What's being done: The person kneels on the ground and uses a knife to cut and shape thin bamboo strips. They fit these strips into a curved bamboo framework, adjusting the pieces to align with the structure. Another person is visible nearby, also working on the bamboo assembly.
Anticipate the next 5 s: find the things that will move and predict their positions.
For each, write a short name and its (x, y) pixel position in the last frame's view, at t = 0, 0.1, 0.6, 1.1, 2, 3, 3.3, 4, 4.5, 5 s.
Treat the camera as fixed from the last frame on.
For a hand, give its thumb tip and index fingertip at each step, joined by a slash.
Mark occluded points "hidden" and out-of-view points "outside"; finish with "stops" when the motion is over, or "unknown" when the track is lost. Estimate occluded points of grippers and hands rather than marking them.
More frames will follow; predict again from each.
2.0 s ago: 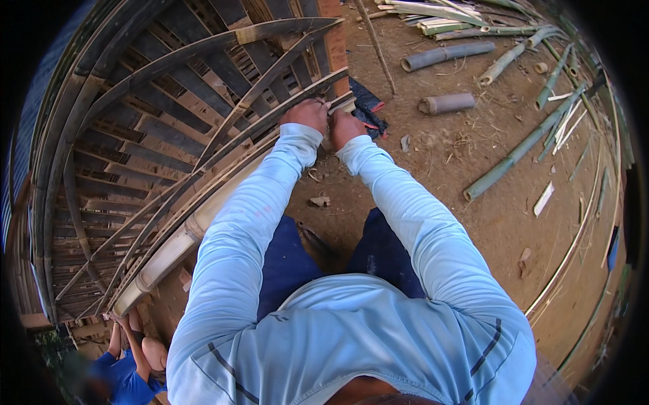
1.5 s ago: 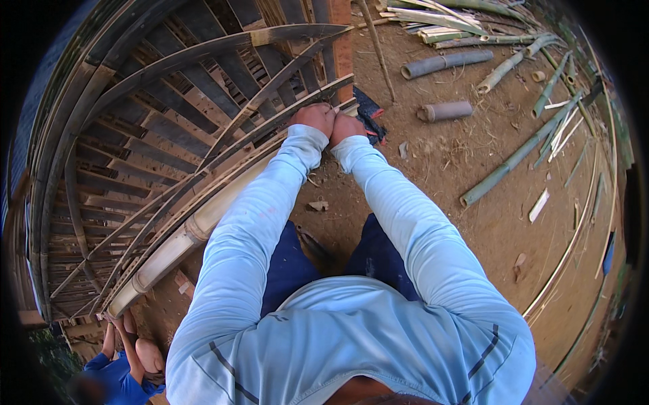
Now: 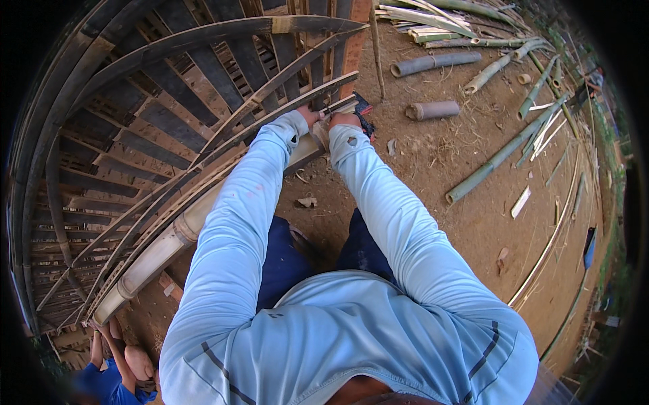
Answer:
left hand: (326, 114)/(311, 99) (328, 116)/(314, 99) (330, 115)/(315, 98) (325, 121)/(314, 105) (317, 158)/(301, 106) (293, 169)/(282, 121) (297, 169)/(284, 122) (288, 168)/(278, 121) (290, 172)/(280, 121) (287, 175)/(276, 124)
right hand: (331, 115)/(335, 118) (332, 114)/(336, 116) (345, 127)/(342, 116) (345, 123)/(344, 119) (337, 129)/(351, 117) (315, 130)/(313, 134) (320, 129)/(315, 133) (334, 198)/(337, 192) (303, 256)/(311, 250) (302, 255)/(308, 245)

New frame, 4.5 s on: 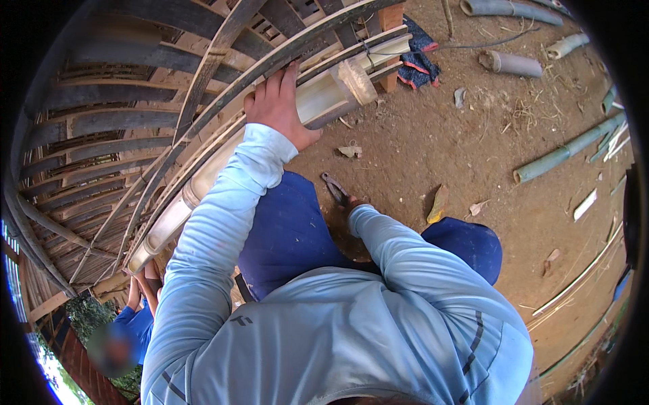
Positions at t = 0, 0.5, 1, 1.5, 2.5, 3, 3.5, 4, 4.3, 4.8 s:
long metal pincers: (338, 191) (336, 189) (391, 181) (430, 98) (382, 82) (379, 82) (387, 78) (411, 63) (413, 57) (417, 91)
thin tie wire: (369, 58) (369, 58) (369, 58) (369, 58) (366, 54) (364, 53) (374, 50) (384, 47) (386, 46) (378, 50)
right hand: (340, 210)/(351, 203) (338, 209)/(348, 197) (389, 210)/(387, 189) (487, 139)/(478, 116) (462, 115)/(444, 82) (456, 115)/(439, 94) (469, 90)/(459, 62) (484, 78)/(459, 49) (480, 68)/(454, 42) (455, 110)/(449, 109)

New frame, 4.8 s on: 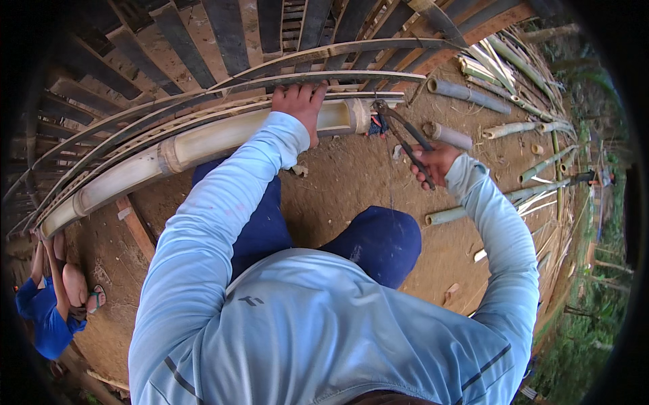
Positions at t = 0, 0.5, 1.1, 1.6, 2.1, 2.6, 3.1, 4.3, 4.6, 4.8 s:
long metal pincers: (405, 137) (406, 135) (413, 135) (412, 124) (405, 123) (407, 123) (406, 123) (409, 123) (405, 121) (403, 120)
left hand: (309, 133)/(323, 82) (318, 129)/(322, 82) (398, 98)/(405, 110) (406, 102)/(409, 112) (374, 130)/(367, 87) (339, 129)/(352, 82) stops
right hand: (415, 156)/(408, 155) (414, 149)/(411, 146) (417, 153)/(418, 145) (430, 145)/(435, 121) (435, 145)/(433, 125) (438, 148)/(434, 125) (430, 160)/(423, 139) (430, 149)/(432, 139) (426, 148)/(425, 135) (428, 148)/(426, 129)

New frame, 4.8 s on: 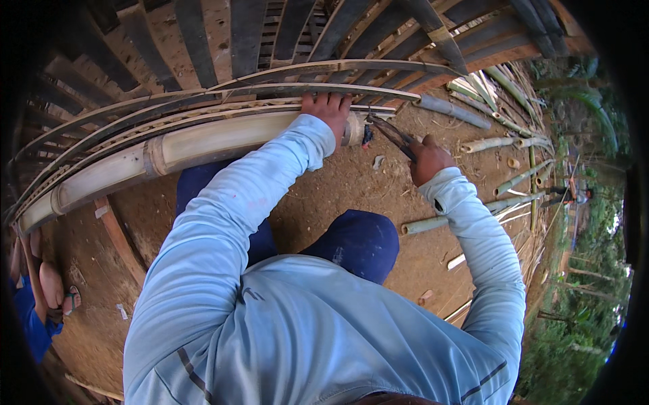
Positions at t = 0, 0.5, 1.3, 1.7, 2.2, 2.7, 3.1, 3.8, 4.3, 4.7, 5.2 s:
long metal pincers: (393, 136) (403, 134) (400, 131) (395, 141) (407, 166) (409, 153) (407, 147) (400, 133) (398, 135) (395, 138) (400, 144)
left hand: (331, 137)/(347, 95) (341, 133)/(348, 93) (329, 138)/(346, 96) (329, 138)/(345, 94) (393, 160)/(412, 136) (407, 146)/(414, 137) (392, 151)/(404, 127) (314, 145)/(322, 90) (313, 143)/(322, 91) (313, 143)/(323, 91) (320, 144)/(324, 92)
right hand: (415, 164)/(414, 146) (430, 155)/(423, 135) (428, 147)/(416, 128) (414, 169)/(403, 162) (410, 158)/(400, 168) (411, 176)/(423, 142) (422, 156)/(425, 141) (432, 156)/(424, 138) (425, 161)/(419, 149) (413, 173)/(414, 173) (405, 167)/(411, 174)

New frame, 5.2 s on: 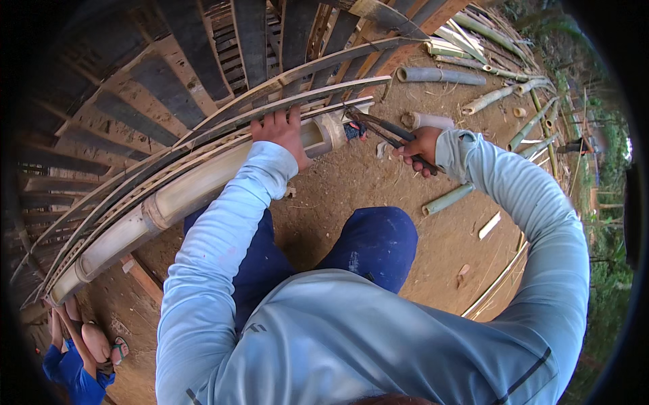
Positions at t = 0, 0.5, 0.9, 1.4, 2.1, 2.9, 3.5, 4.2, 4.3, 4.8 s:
long metal pincers: (385, 132) (392, 135) (395, 129) (389, 129) (397, 121) (378, 114) (374, 104) (357, 173) (355, 179) (340, 194)
left hand: (305, 156)/(292, 103) (375, 108)/(386, 109) (385, 106)/(387, 110) (375, 102)/(385, 112) (386, 96)/(392, 112) (388, 92)/(397, 109) (400, 99)/(406, 106) (372, 168)/(367, 174) (370, 173)/(365, 177) (352, 203)/(348, 193)
right hand: (398, 154)/(406, 159) (398, 152)/(404, 158) (416, 162)/(413, 121) (424, 150)/(425, 129) (420, 138)/(427, 127) (420, 128)/(428, 124) (414, 122)/(424, 120) (353, 225)/(357, 216) (346, 230)/(348, 223) (365, 179)/(360, 179)

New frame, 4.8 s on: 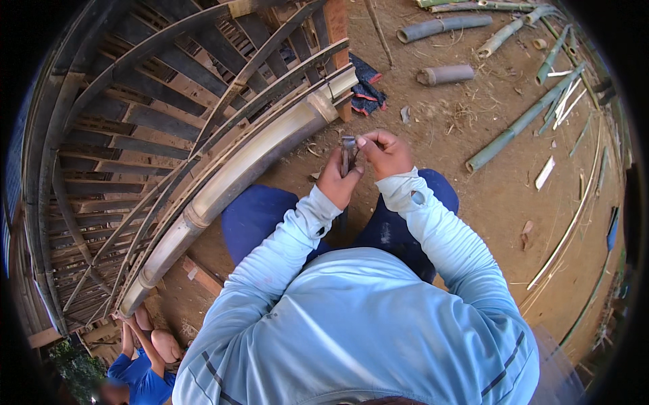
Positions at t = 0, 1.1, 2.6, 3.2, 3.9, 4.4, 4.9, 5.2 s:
long metal pincers: (347, 162) (330, 189) (355, 102) (355, 99) (353, 103) (353, 104) (359, 103) (379, 100)
left hand: (361, 168)/(355, 159) (279, 161)/(288, 149) (283, 158)/(250, 118) stops
right hand: (360, 140)/(360, 142) (344, 222)/(333, 193) (377, 119)/(374, 102) (373, 117)/(369, 102) (366, 118)/(363, 105) (361, 123)/(364, 113) (364, 122)/(367, 117) (360, 118)/(361, 120)

